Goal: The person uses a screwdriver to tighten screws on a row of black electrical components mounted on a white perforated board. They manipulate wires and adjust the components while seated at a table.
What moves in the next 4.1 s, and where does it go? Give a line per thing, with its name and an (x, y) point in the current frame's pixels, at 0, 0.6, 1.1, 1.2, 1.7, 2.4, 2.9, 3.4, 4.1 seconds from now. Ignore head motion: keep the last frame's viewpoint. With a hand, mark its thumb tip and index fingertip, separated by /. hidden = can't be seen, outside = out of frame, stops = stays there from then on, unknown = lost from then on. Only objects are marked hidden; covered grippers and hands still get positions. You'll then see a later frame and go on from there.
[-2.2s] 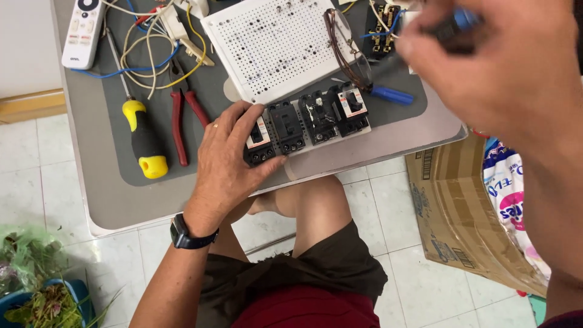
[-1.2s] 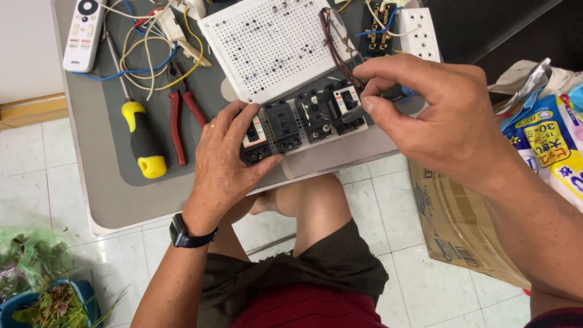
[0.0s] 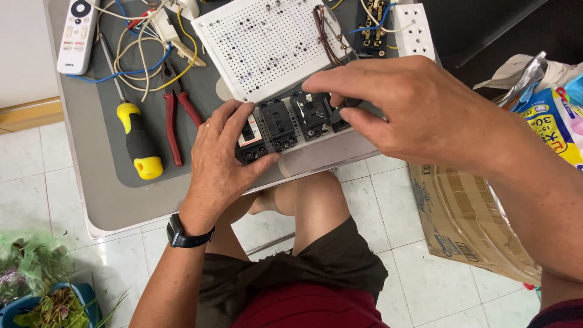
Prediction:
dark screwdriver with blue cap: (348, 106) (363, 99) (348, 113) (338, 120) (348, 101) (354, 92) (350, 96) (355, 98) (347, 104)
left hand: (278, 153)/(253, 106) (276, 154)/(251, 106) (276, 154)/(249, 104) stops
right hand: (347, 111)/(308, 84) (326, 97)/(333, 74) (329, 110)/(298, 96) (336, 118)/(291, 107) (340, 105)/(317, 77) (325, 101)/(316, 70) (324, 97)/(326, 86) (335, 100)/(328, 87) (342, 102)/(329, 89)

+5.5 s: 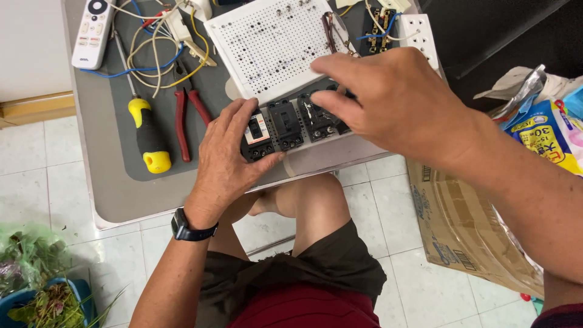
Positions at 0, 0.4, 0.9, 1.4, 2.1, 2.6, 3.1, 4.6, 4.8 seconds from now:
dark screwdriver with blue cap: (344, 93) (347, 99) (350, 106) (353, 112) (365, 106) (375, 79) (361, 72) (344, 118) (343, 120)
right hand: (319, 100)/(326, 68) (341, 103)/(323, 96) (354, 109)/(339, 101) (360, 106)/(338, 88) (352, 95)/(339, 84) (350, 70)/(338, 59) (330, 54)/(305, 49) (344, 108)/(394, 96) (350, 111)/(388, 95)

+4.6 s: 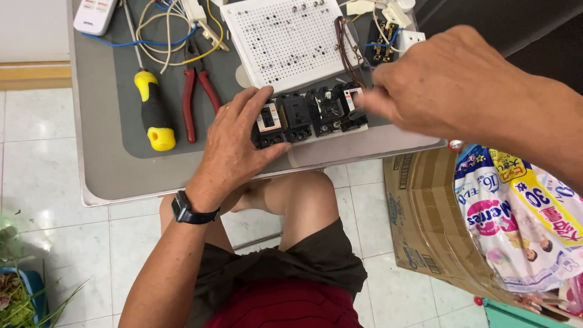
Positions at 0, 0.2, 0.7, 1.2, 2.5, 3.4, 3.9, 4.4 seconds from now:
right hand: (362, 103)/(406, 98) (367, 107)/(402, 96) (369, 117)/(399, 102) (372, 108)/(371, 100) (376, 117)/(382, 116) (361, 114)/(392, 105) (363, 110)/(391, 105) (351, 118)/(388, 104)

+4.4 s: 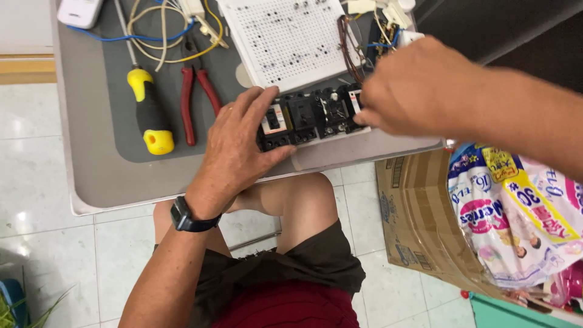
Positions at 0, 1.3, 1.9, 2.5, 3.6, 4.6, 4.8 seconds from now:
dark screwdriver with blue cap: hidden (465, 2) (433, 7) (474, 63) (485, 17) outside outside
brown-framed eyeglasses: (353, 51) (353, 51) (353, 51) (443, 71) (447, 82) hidden hidden
right hand: (357, 120)/(394, 106) (463, 9)/outside (423, 25)/(420, 10) (444, 95)/(454, 78) (508, 23)/(514, 19) outside outside

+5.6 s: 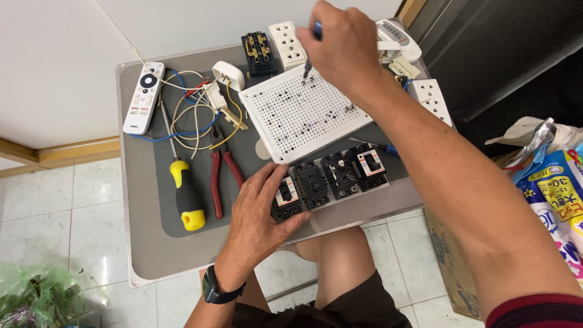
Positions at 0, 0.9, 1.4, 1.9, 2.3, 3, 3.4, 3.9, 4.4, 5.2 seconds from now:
dark screwdriver with blue cap: (312, 53) (309, 55) (308, 57) (316, 63) (327, 59) (366, 129) (365, 133) (368, 134) (368, 134) (360, 137)

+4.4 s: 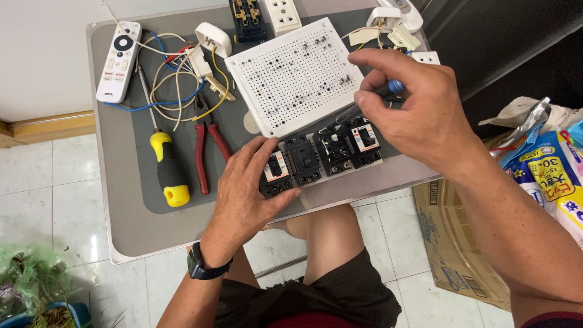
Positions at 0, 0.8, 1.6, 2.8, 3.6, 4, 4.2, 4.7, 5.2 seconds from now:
dark screwdriver with blue cap: (364, 104) (355, 107) (363, 90) (362, 94) (356, 100) stops
right hand: (361, 92)/(352, 60) (358, 98)/(337, 68) (366, 78)/(354, 52) (358, 88)/(352, 61) (353, 97)/(339, 71) (351, 96)/(334, 70) (349, 94)/(333, 72) (358, 97)/(335, 72) (355, 97)/(336, 72)

